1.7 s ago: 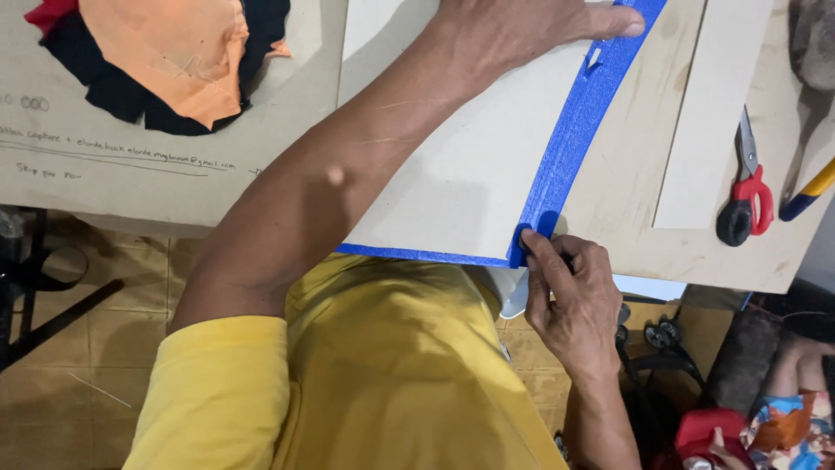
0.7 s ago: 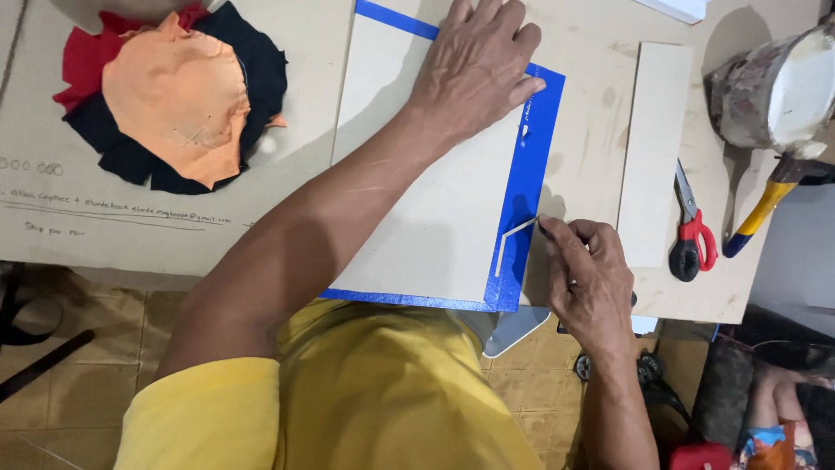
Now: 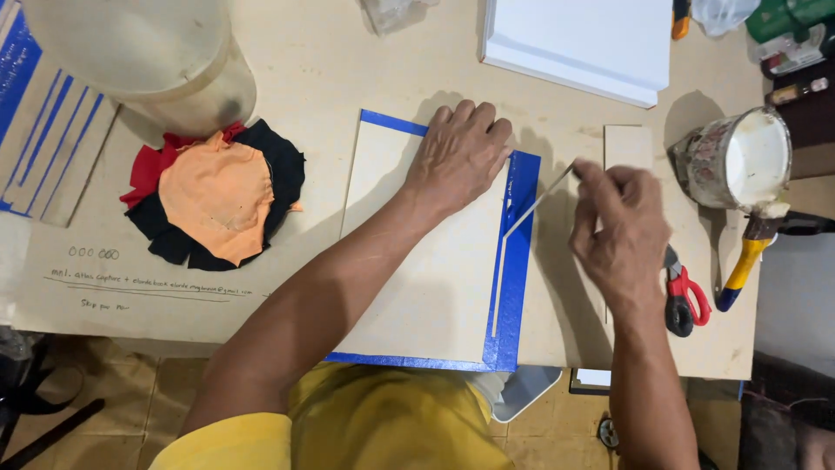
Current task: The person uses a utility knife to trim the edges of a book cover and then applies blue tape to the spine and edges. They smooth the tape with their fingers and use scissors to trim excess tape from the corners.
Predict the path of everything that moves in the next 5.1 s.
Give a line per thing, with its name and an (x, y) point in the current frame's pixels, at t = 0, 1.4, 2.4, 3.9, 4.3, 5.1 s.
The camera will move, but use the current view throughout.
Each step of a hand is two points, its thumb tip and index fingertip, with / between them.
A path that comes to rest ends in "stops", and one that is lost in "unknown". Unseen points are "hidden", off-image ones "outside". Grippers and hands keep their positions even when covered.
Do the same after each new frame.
utility knife with black handle: hidden hidden hidden (603, 187) (600, 205) (600, 205)
thin strip of blue cover material: (524, 215) (559, 150) (574, 174) (563, 210) (570, 217) (579, 225)
left hand: (503, 147)/(496, 140) (541, 171)/(534, 171) (566, 205)/(591, 151) (562, 216)/(565, 213) (571, 225)/(584, 217) (569, 223)/(589, 215)
right hand: (591, 192)/(577, 168) (634, 102)/(624, 75) (604, 205)/(594, 177) (618, 193)/(641, 157) (579, 226)/(575, 212) (580, 231)/(582, 210)

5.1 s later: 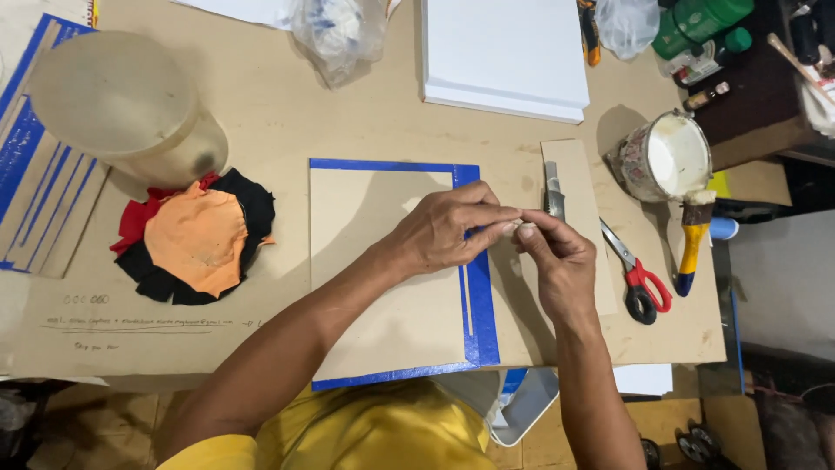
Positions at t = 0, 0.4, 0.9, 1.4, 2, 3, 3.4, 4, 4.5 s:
blue hardback book cover: (398, 272) (398, 272) (398, 272) (398, 272) (398, 272) (398, 256) (297, 208) (412, 257) (403, 251)
thin strip of blue cover material: (518, 223) (530, 245) (527, 274) (527, 293) (518, 305) (529, 384) (517, 341) (470, 332) (436, 326)
left hand: (505, 221)/(521, 212) (516, 235)/(530, 231) (519, 269)/(533, 260) (516, 296)/(518, 281) (514, 300)/(520, 295) (362, 376)/(342, 317) (103, 364)/(149, 303) (392, 388)/(424, 407) (330, 365)/(304, 382)
right hand: (523, 230)/(522, 212) (537, 258)/(532, 233) (536, 279)/(536, 268) (538, 302)/(532, 300) (521, 313)/(513, 293) (535, 382)/(532, 377) (518, 339)/(510, 331) (477, 315)/(473, 313) (443, 321)/(439, 327)

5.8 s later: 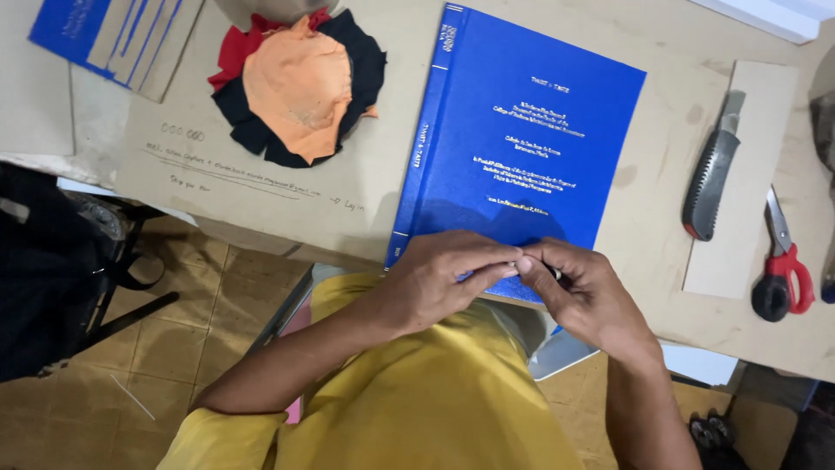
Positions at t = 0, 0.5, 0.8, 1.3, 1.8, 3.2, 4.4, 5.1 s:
thin strip of blue cover material: (518, 262) (541, 276) (549, 281) (561, 291) (602, 294) (630, 307) (620, 298) (539, 252)
scissors with red and black handles: (783, 261) (783, 261) (785, 264) (742, 338) (617, 375) (615, 377) (736, 296) (736, 296)
left hand: (509, 269)/(526, 253) (544, 263)/(557, 258) (573, 282)/(591, 263) (578, 285)/(576, 287) (601, 295)/(598, 296) (624, 317)/(616, 326) (615, 313)/(623, 293) (530, 251)/(530, 249)
right hand: (520, 262)/(504, 274) (554, 288)/(540, 269) (777, 302)/(782, 271) (727, 375)/(752, 362) (598, 414)/(613, 392) (594, 407)/(613, 388) (617, 316)/(603, 267) (556, 252)/(542, 257)

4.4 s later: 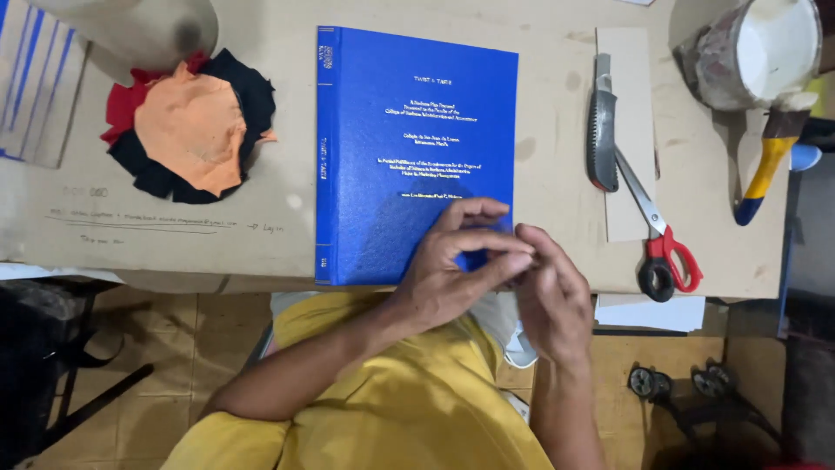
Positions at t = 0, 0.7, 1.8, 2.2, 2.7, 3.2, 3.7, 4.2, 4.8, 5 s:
thin strip of blue cover material: (532, 256) (453, 230) (410, 193) (409, 192) (407, 190) (404, 190) (424, 197) (435, 191) stops
left hand: (524, 268)/(529, 249) (439, 230)/(438, 228) (422, 239)/(400, 190) (423, 240)/(399, 190) (421, 237)/(396, 186) (420, 236)/(393, 188) (425, 236)/(398, 189) stops
right hand: (536, 273)/(520, 232) (472, 228)/(462, 236) (417, 191)/(418, 205) (416, 189)/(416, 203) (413, 188)/(414, 200) (411, 190)/(412, 200) (447, 208)/(445, 204) (469, 200)/(472, 210) stops

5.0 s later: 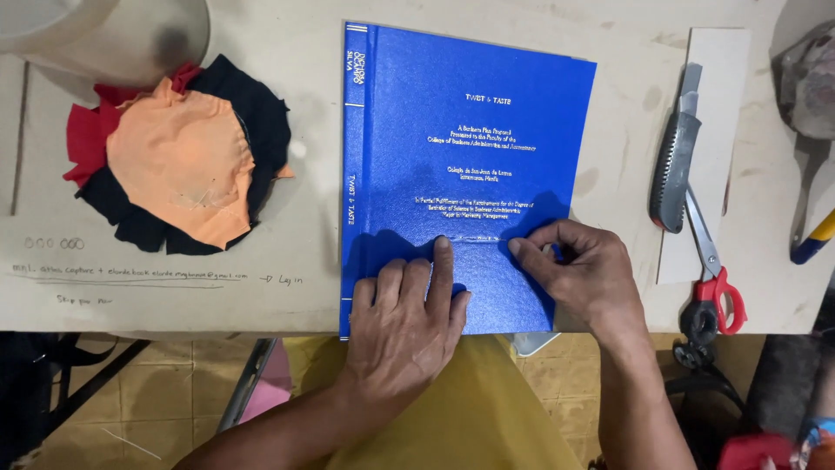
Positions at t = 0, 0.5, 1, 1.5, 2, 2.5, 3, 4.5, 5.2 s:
thin strip of blue cover material: (476, 240) (476, 238) (476, 241) (476, 241) (475, 241) (478, 240) (480, 238) (587, 313) (579, 304)
scissors with red and black handles: (711, 278) (711, 278) (711, 278) (711, 278) (711, 278) (711, 278) (711, 278) (711, 278) (716, 330)
left hand: (469, 296)/(444, 240) (467, 295)/(444, 238) (463, 294)/(440, 241) (422, 285)/(440, 246) (436, 291)/(439, 244) (436, 284)/(443, 242) (434, 282)/(445, 241) (556, 339)/(584, 325) (541, 331)/(577, 325)
right hand: (513, 246)/(521, 258) (511, 244)/(519, 258) (512, 241)/(518, 257) (514, 243)/(517, 252) (515, 245)/(518, 252) (515, 247)/(519, 254) (517, 241)/(521, 257) (602, 294)/(599, 268) (694, 370)/(721, 344)

